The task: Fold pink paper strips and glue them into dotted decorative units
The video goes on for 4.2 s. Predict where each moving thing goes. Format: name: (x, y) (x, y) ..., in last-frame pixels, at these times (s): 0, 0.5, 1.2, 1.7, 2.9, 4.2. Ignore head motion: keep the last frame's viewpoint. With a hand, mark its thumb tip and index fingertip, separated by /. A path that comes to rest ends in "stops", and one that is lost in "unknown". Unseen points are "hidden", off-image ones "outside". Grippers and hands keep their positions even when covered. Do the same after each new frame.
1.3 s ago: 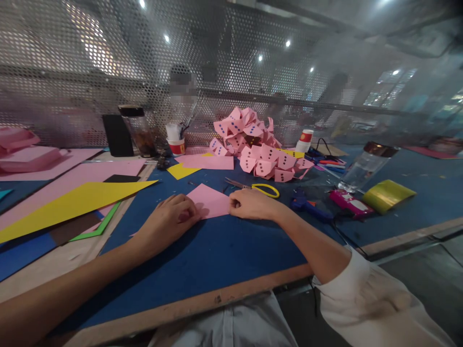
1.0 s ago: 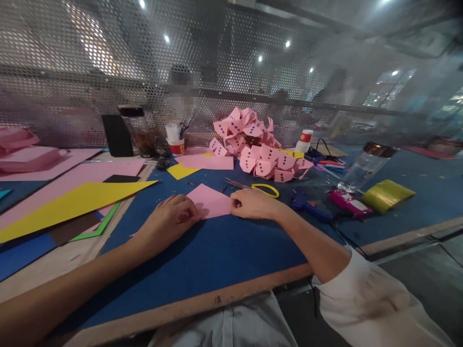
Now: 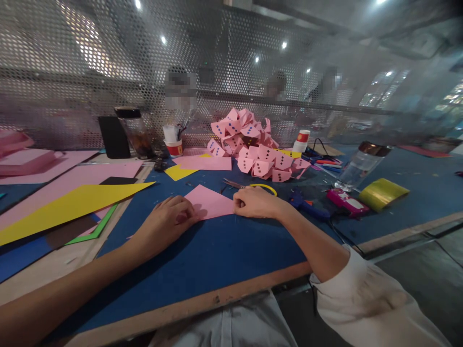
pink triangular paper sheet: (206, 203) (206, 203) (204, 204) (200, 205) (200, 205) (194, 206)
left hand: (201, 216)/(192, 220) (200, 215)/(192, 219) (191, 217)/(185, 221) (186, 218)/(181, 223) (188, 218)/(181, 222) (173, 222)/(175, 221)
right hand: (239, 209)/(240, 210) (244, 206)/(245, 209) (236, 211)/(238, 212) (234, 214)/(236, 214) (241, 203)/(236, 205) (214, 218)/(216, 216)

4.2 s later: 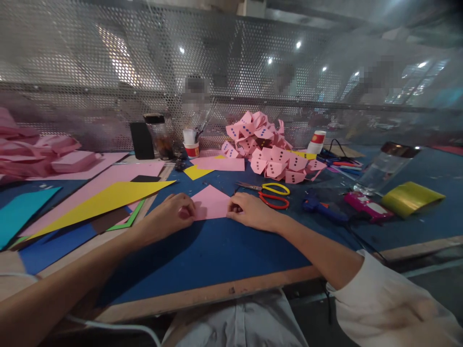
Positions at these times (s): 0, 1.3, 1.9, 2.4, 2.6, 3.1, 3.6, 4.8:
left hand: (192, 217)/(193, 216) (186, 218)/(186, 218) (181, 219)/(180, 219) unknown

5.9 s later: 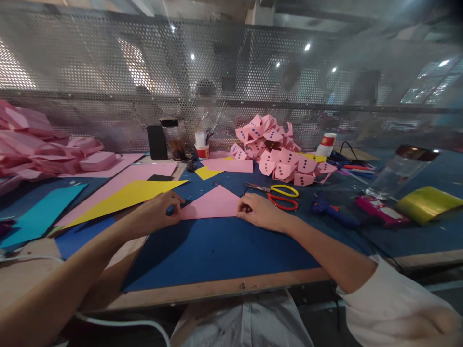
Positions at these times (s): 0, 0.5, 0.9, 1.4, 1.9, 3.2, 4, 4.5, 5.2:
left hand: (182, 215)/(177, 215) (179, 216)/(175, 216) (179, 216)/(174, 217) (176, 216)/(173, 217) (174, 216)/(173, 216) (198, 214)/(199, 215) (213, 213)/(211, 213) (217, 213)/(213, 212) (219, 213)/(213, 212)
right hand: (239, 214)/(240, 214) (239, 214)/(240, 213) (239, 214)/(240, 214) (239, 214)/(240, 214) (239, 214)/(240, 214) (239, 214)/(240, 213) (224, 214)/(223, 212) (239, 214)/(235, 213) (251, 213)/(247, 212)

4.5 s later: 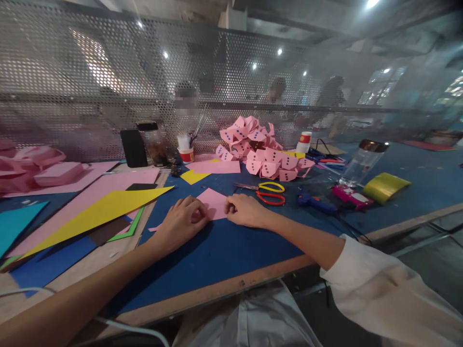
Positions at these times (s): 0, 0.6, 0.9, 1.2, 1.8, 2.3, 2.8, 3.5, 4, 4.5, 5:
left hand: (209, 216)/(204, 216) (211, 216)/(204, 216) (210, 216)/(205, 215) (210, 216)/(205, 215) (211, 215)/(205, 215) (209, 217)/(206, 214) (208, 217)/(207, 219) (207, 216)/(206, 219) (206, 218)/(206, 221) (205, 218)/(203, 221) (199, 219)/(200, 222)
right hand: (231, 214)/(227, 214) (242, 212)/(239, 212) (246, 211)/(242, 211) (251, 209)/(246, 210) (254, 203)/(246, 203) (229, 214)/(230, 214) (224, 216)/(224, 213) stops

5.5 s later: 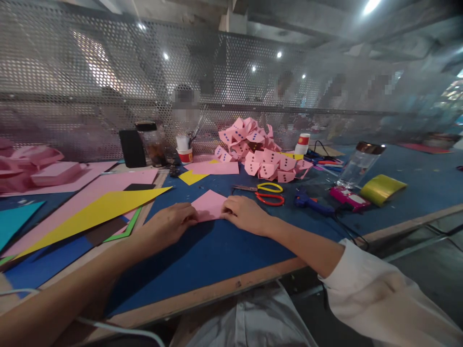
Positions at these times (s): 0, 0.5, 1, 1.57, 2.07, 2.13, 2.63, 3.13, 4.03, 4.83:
left hand: (193, 218)/(196, 223) (190, 221)/(193, 224) (180, 224)/(189, 224) (179, 220)/(182, 223) (180, 220)/(179, 222) (179, 219)/(177, 222) (178, 219)/(169, 222) (193, 220)/(192, 219) (202, 217)/(193, 219) (202, 216)/(194, 219)
right hand: (221, 216)/(225, 215) (221, 216)/(224, 215) (222, 216)/(225, 215) (222, 216)/(225, 214) (222, 216)/(225, 214) (222, 215)/(225, 214) (222, 216)/(226, 214) (222, 216)/(224, 214) (223, 215)/(226, 213) (231, 213)/(234, 212)

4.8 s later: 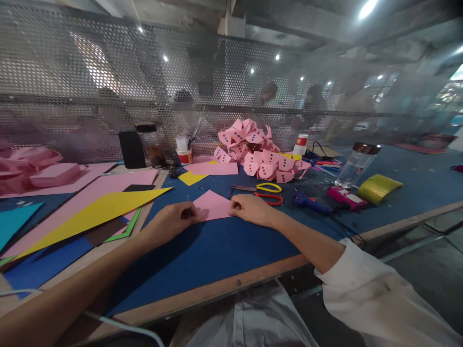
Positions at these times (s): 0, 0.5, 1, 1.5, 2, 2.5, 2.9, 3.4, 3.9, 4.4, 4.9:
right hand: (231, 213)/(233, 212) (237, 211)/(239, 210) (241, 209)/(239, 208) (243, 208)/(240, 208) (243, 209)/(241, 209) (244, 209)/(242, 209) (246, 208)/(242, 209) (252, 208)/(242, 209) (237, 203)/(233, 204) (222, 214)/(220, 213) (215, 218)/(221, 213)

